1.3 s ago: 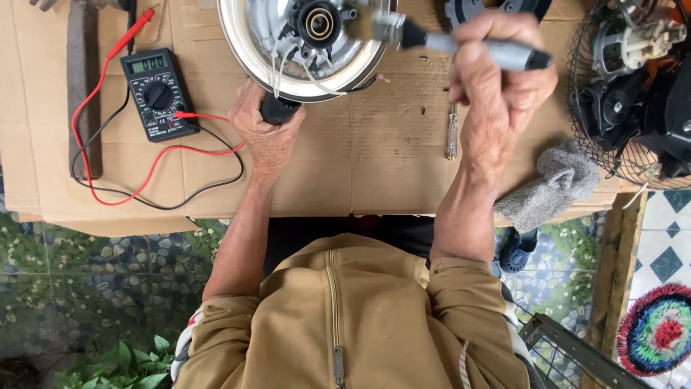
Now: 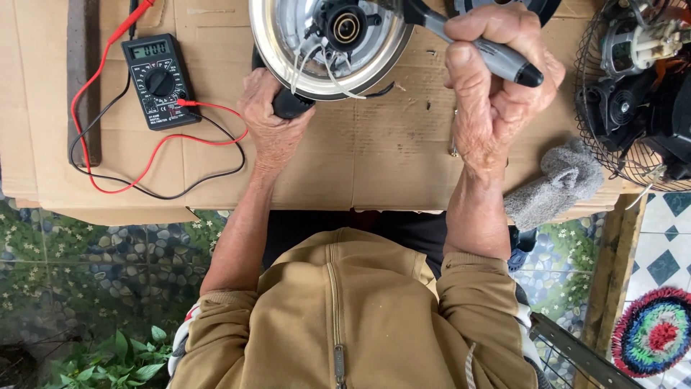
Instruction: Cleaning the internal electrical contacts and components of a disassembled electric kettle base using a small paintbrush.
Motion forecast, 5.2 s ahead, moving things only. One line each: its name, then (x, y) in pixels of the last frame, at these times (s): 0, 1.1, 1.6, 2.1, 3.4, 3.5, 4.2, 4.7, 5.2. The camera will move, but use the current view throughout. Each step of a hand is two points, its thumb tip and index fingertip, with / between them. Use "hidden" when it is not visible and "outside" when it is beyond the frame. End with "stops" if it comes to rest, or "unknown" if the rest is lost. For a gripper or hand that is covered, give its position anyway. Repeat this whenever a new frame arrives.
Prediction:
disassembled electric kettle with black handle: (329, 31) (342, 40) (349, 44) (341, 46) (348, 43) stops
small paintbrush with grey and black handle: (437, 24) (451, 12) (402, 35) (390, 51) (380, 95) (372, 99) (378, 144) (364, 136) (351, 144)
left hand: (313, 102)/(294, 77) (324, 97)/(303, 94) (327, 99)/(304, 99) (323, 98)/(304, 99) stops
right hand: (451, 42)/(456, 27) (476, 27)/(481, 16) (409, 67)/(411, 54) (384, 78)/(374, 50) (384, 118)/(378, 114) (373, 125)/(364, 123) (387, 167)/(377, 175) (369, 161)/(360, 161) (358, 171)/(350, 169)

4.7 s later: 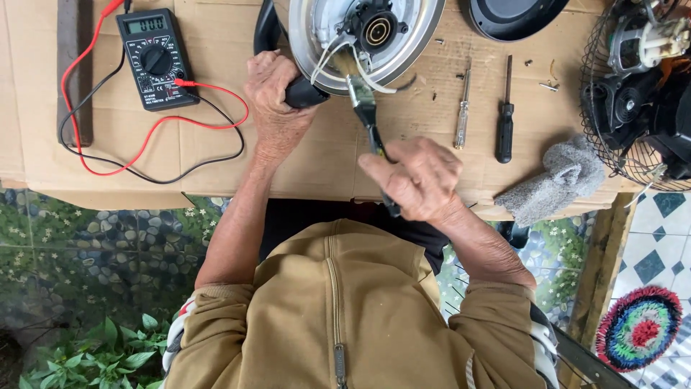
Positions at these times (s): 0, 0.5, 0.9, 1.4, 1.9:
small paintbrush with grey and black handle: (371, 130) (358, 138) (375, 139) (427, 122) (419, 111)
right hand: (375, 157)/(366, 156) (363, 166)/(356, 165) (380, 173)/(380, 171) (429, 156)/(431, 153) (412, 138)/(411, 138)

